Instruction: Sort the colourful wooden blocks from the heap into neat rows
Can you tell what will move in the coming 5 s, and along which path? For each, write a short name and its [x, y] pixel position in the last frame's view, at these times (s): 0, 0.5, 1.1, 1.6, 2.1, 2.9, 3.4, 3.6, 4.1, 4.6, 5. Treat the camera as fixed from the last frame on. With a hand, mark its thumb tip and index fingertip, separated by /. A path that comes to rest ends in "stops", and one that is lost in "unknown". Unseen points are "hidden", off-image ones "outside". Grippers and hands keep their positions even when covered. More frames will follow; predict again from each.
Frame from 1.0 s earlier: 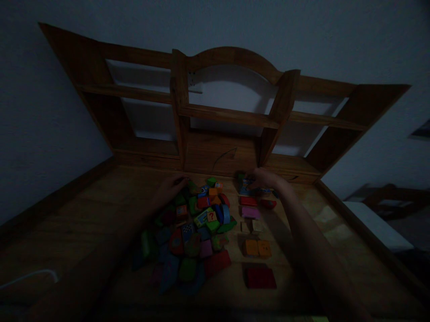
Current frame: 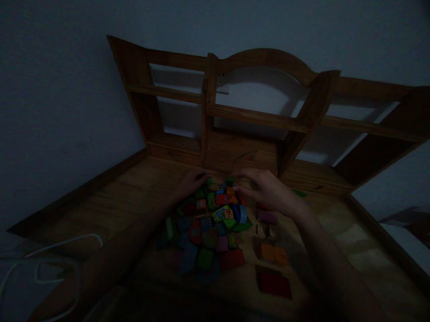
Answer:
wooden cube with red X: hidden hidden [209, 191] [287, 197] [271, 219] [261, 229] stops
left hand: [209, 176]/[211, 177] [210, 176]/[212, 178] [210, 175]/[212, 178] [210, 175]/[212, 178] [208, 177]/[209, 177] [209, 177]/[209, 178] [209, 177]/[209, 178] [209, 177]/[209, 178] [213, 177]/[212, 177] [228, 216]/[229, 211] [226, 214]/[226, 208]
right hand: [237, 188]/[231, 178] [199, 217]/[200, 218] [213, 195]/[205, 196] [283, 201]/[283, 192] [270, 223]/[271, 217] [261, 236]/[260, 225] [261, 235]/[260, 226] [261, 236]/[260, 226] [273, 216]/[270, 214] [282, 207]/[279, 214] [284, 206]/[280, 210]

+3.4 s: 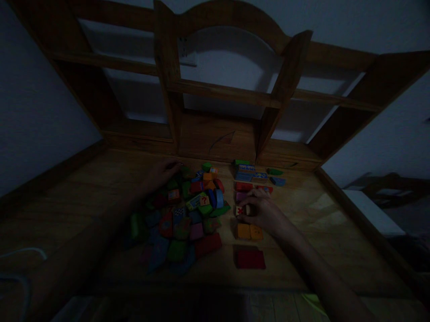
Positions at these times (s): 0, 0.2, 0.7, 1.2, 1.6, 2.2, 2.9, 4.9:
wooden cube with red question mark: [204, 200] [204, 200] [204, 200] [204, 199] [204, 198] [238, 206] [239, 211] [240, 210]
left hand: [183, 165]/[185, 166] [183, 165]/[184, 166] [185, 164]/[186, 165] [204, 203]/[205, 198] [202, 201]/[202, 195] [242, 214]/[238, 205] [241, 216]/[238, 206] [162, 174]/[161, 169]
right hand: [240, 216]/[239, 208] [240, 217]/[239, 207] [248, 197]/[246, 195] [257, 187]/[255, 194] [260, 185]/[256, 190] [266, 181]/[262, 190] [264, 183]/[260, 191] [257, 188]/[257, 199]

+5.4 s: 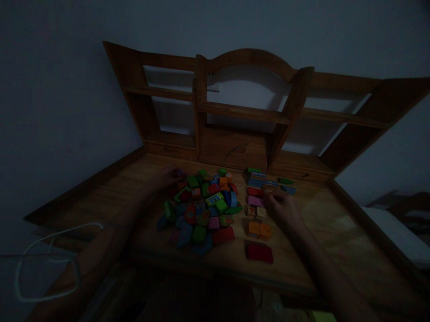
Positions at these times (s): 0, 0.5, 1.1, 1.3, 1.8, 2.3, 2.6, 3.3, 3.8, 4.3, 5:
pink cube with blue X: [180, 174] [208, 152] [272, 198] [270, 199] stops
green wooden block: [202, 174] [202, 174] [202, 174] [202, 174] [202, 174] [202, 174] [202, 174] [202, 174] [200, 172] [201, 173] [219, 170]
left hand: [187, 177]/[183, 176] [212, 161]/[209, 152] [275, 205]/[275, 202] [274, 209]/[273, 204] [257, 201]/[257, 197] [256, 204]/[255, 199] [256, 205]/[254, 200] [213, 166]/[211, 166] [206, 177]/[204, 177] [203, 170]/[201, 166] [218, 168]/[220, 168]
right hand: [268, 193]/[268, 204] [271, 191]/[268, 198] [277, 186]/[273, 195] [276, 192]/[274, 199] [272, 194]/[271, 202] [270, 197]/[266, 201] [269, 197]/[265, 200] [276, 189]/[272, 194] [273, 190]/[268, 194] [275, 189]/[272, 196] [218, 177]/[215, 166]

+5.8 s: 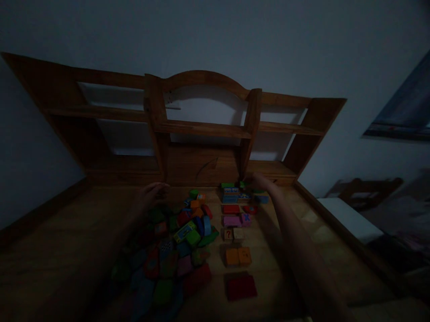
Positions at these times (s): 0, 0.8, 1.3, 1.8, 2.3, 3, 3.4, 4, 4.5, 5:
green oblong block: [157, 216] [157, 216] [157, 216] [157, 214] [175, 183] [215, 181] [217, 185] [220, 184] [246, 184] [242, 187]
left hand: [165, 186]/[168, 188] [166, 185]/[169, 188] [164, 187]/[166, 190] [149, 221]/[158, 211] [171, 192]/[169, 182] [177, 188]/[179, 184] [177, 188]/[179, 185] [177, 189]/[180, 186] [177, 189]/[180, 187] [173, 189]/[178, 187]
right hand: [246, 189]/[243, 186] [244, 190]/[240, 189] [243, 186]/[240, 186] [244, 172]/[244, 174] [211, 179]/[211, 176] [217, 182]/[212, 180] [221, 187]/[214, 187] [222, 183]/[217, 182] [249, 186]/[247, 180] [248, 188]/[243, 185]

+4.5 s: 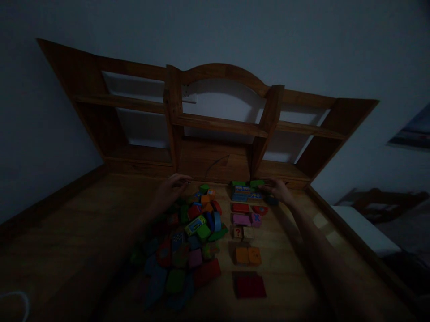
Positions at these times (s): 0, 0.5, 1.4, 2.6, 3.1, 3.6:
left hand: [190, 182]/[192, 181] [185, 182]/[190, 181] [187, 183]/[191, 182] [179, 199]/[183, 199] [183, 199]/[185, 197] [186, 193]/[190, 188]

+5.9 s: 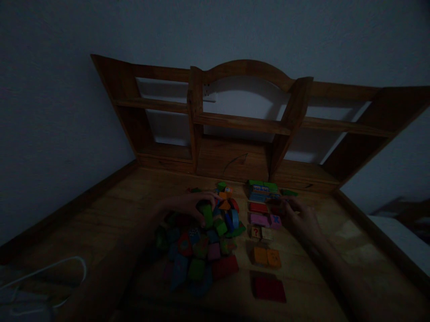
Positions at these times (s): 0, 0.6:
left hand: [206, 225]/[211, 213] [198, 222]/[209, 211]

